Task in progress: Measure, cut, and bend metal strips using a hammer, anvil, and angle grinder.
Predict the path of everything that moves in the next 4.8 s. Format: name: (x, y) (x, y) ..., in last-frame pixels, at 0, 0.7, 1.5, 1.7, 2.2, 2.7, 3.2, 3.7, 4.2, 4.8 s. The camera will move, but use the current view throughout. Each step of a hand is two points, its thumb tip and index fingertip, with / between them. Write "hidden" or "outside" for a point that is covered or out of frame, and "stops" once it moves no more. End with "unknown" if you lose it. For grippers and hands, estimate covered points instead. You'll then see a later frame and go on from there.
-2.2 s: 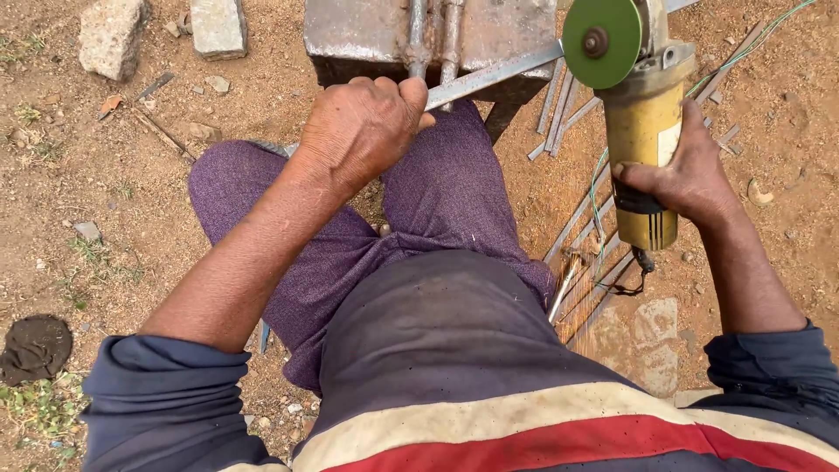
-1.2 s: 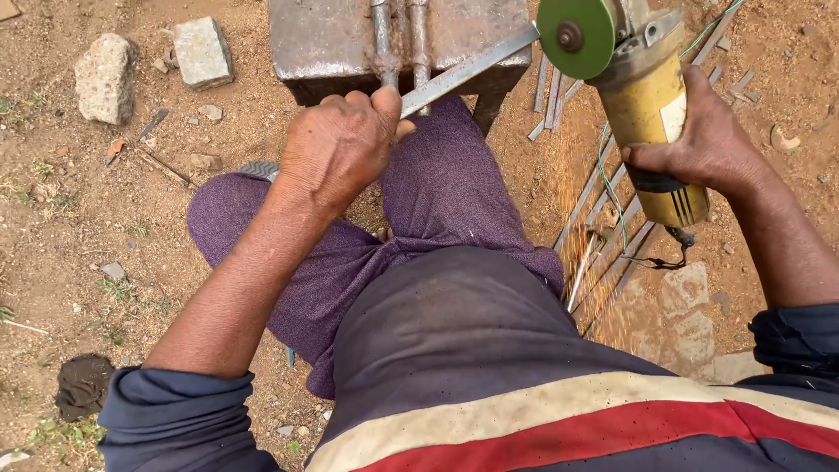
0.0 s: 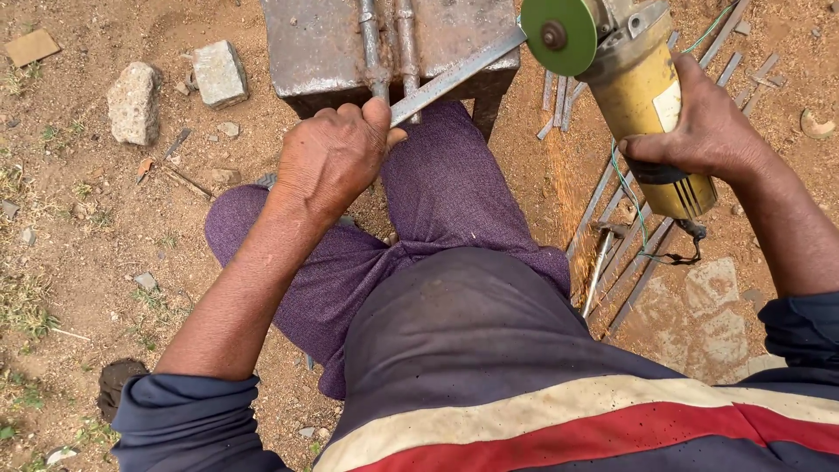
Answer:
yellow angle grinder with green disc: (633, 94) (629, 83) (625, 99) (630, 99) (634, 100) (656, 142) (751, 173) outside outside outside
flat metal strip: (443, 84) (446, 85) (441, 84) (443, 86) (447, 85) (443, 82) (383, 51) stops
left hand: (401, 137)/(363, 119) (401, 136)/(365, 120) (400, 135)/(361, 123) (399, 135)/(361, 122) (400, 134)/(364, 118) (411, 128)/(370, 110) (500, 152)/(476, 108) (638, 275)/(679, 241) (624, 280)/(666, 250) (642, 318)/(623, 229)
right hand: (632, 149)/(670, 55) (625, 140)/(659, 50) (622, 149)/(655, 62) (620, 148)/(656, 62) (613, 145)/(648, 65) (624, 189)/(649, 130) (697, 179)/(665, 146) (690, 171)/(640, 160) (684, 180)/(643, 163) (739, 254)/(690, 178)

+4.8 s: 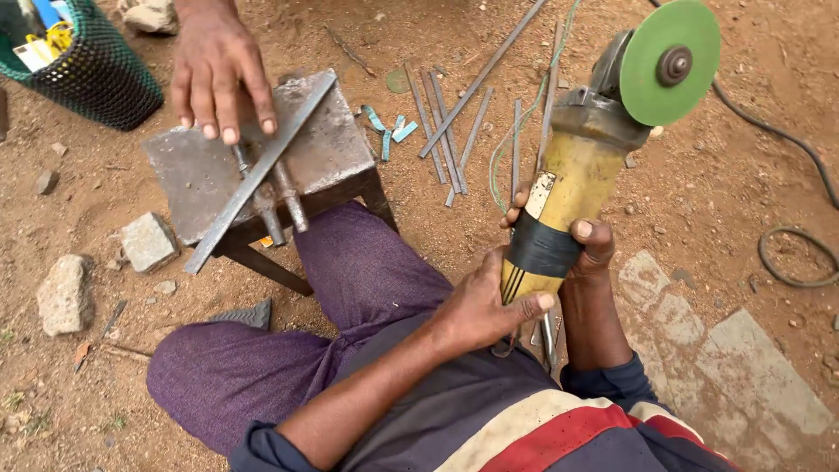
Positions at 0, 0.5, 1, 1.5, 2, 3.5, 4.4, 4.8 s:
yellow angle grinder with green disc: (586, 164) (641, 233) (638, 352) (624, 352) (629, 359) (638, 348) stops
narrow flat metal strip: hidden hidden hidden hidden hidden (463, 161) (467, 202) (365, 219)
left hand: (551, 305)/(512, 239) (510, 290)/(495, 258) (221, 249)/(218, 248) (206, 241)/(207, 237) (227, 228)/(223, 229) (305, 176)/(299, 182) (308, 163)/(298, 164) (365, 230)/(364, 216)
right hand: (578, 224)/(531, 183) (604, 252)/(630, 230) (612, 352)/(632, 357) (610, 340)/(625, 344) (603, 335)/(622, 336) (468, 200)/(480, 185) (493, 243)/(484, 244) (388, 270)/(362, 271)

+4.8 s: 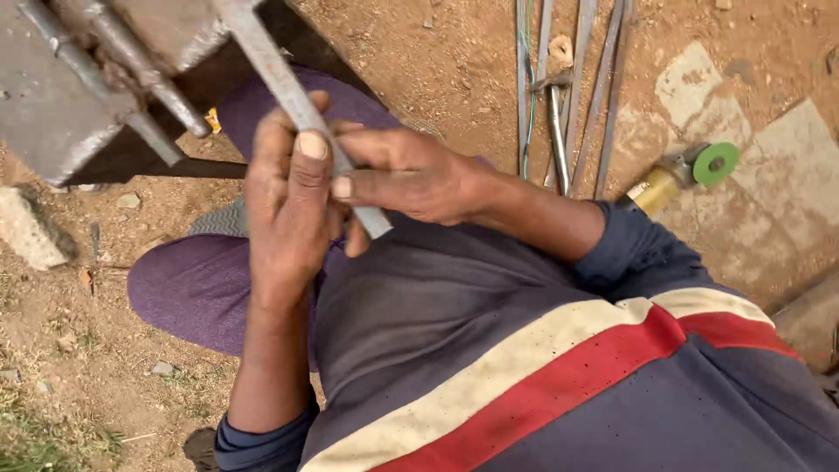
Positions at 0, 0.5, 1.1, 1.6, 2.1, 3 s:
metal-handled claw hammer: (557, 131) (561, 172) (566, 157) (564, 128) (571, 110) (523, 70)
flat metal strip: hidden hidden (57, 213) (57, 213) (57, 213) (116, 199)
narrow flat metal strip: (299, 111) (188, 187) (195, 190) (246, 146) (332, 271) (332, 271)
left hand: (325, 123)/(321, 101) (248, 149)/(294, 120) (294, 126)/(319, 105) (348, 109)/(355, 117) (308, 123)/(242, 102) (143, 271)/(138, 277)
right hand: (371, 179)/(339, 181) (550, 207)/(570, 203) (558, 189)/(558, 194) (556, 168)/(558, 174) (561, 150)/(564, 159) (519, 131)/(528, 140)

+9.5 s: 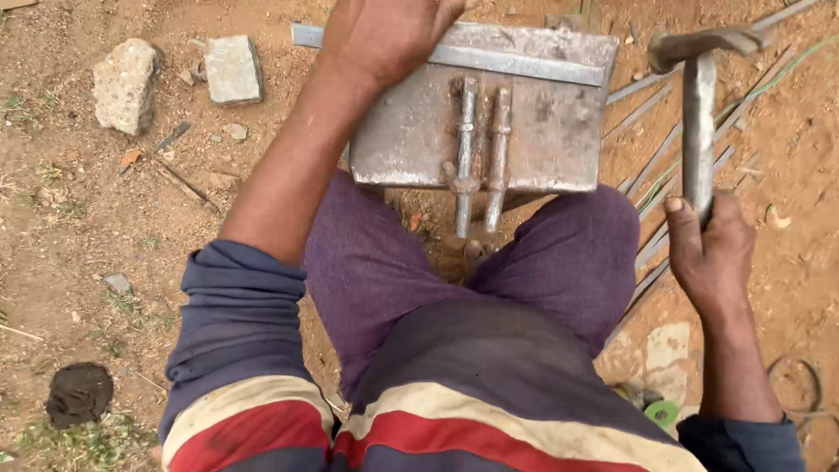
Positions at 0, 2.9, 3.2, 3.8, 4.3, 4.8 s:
metal-handled claw hammer: (699, 131) (688, 105) (751, 165) (592, 231) (599, 233) (598, 241)
flat metal strip: hidden hidden (452, 38) (450, 93) (500, 201) (497, 202)
right hand: (660, 216)/(676, 231) (664, 169)/(689, 180) (688, 234)/(696, 244) (574, 275)/(574, 282) (578, 278)/(579, 284) (577, 280)/(580, 286)

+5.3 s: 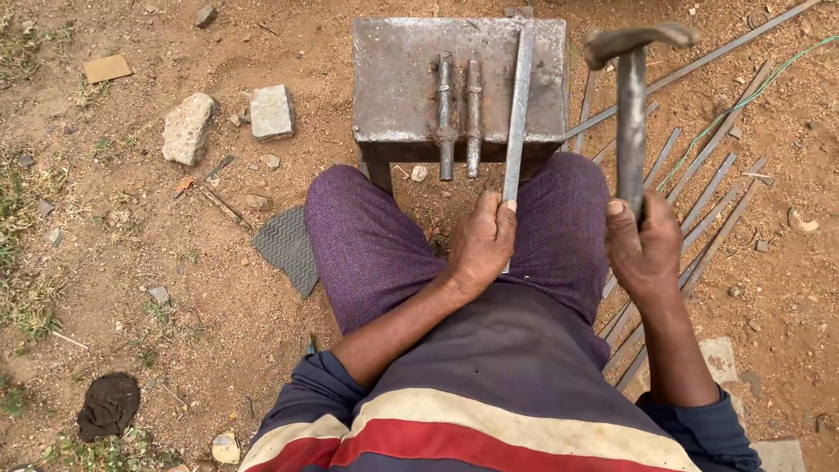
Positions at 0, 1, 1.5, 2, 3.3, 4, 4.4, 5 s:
metal-handled claw hammer: (631, 131) (578, 119) (649, 149) (734, 185) (572, 183) (725, 83) (614, 92) (623, 150)
flat metal strip: (516, 142) (489, 141) (508, 112) (509, 100) (510, 79) (519, 104) stops
left hand: (512, 206)/(506, 211) (490, 180)/(487, 194) (513, 160)/(527, 195) (514, 166)/(526, 205) (513, 193)/(501, 193) (503, 193)/(498, 192) (508, 188)/(516, 207) (510, 181)/(515, 193)
right hand: (611, 203)/(621, 210) (586, 194)/(603, 178) unknown

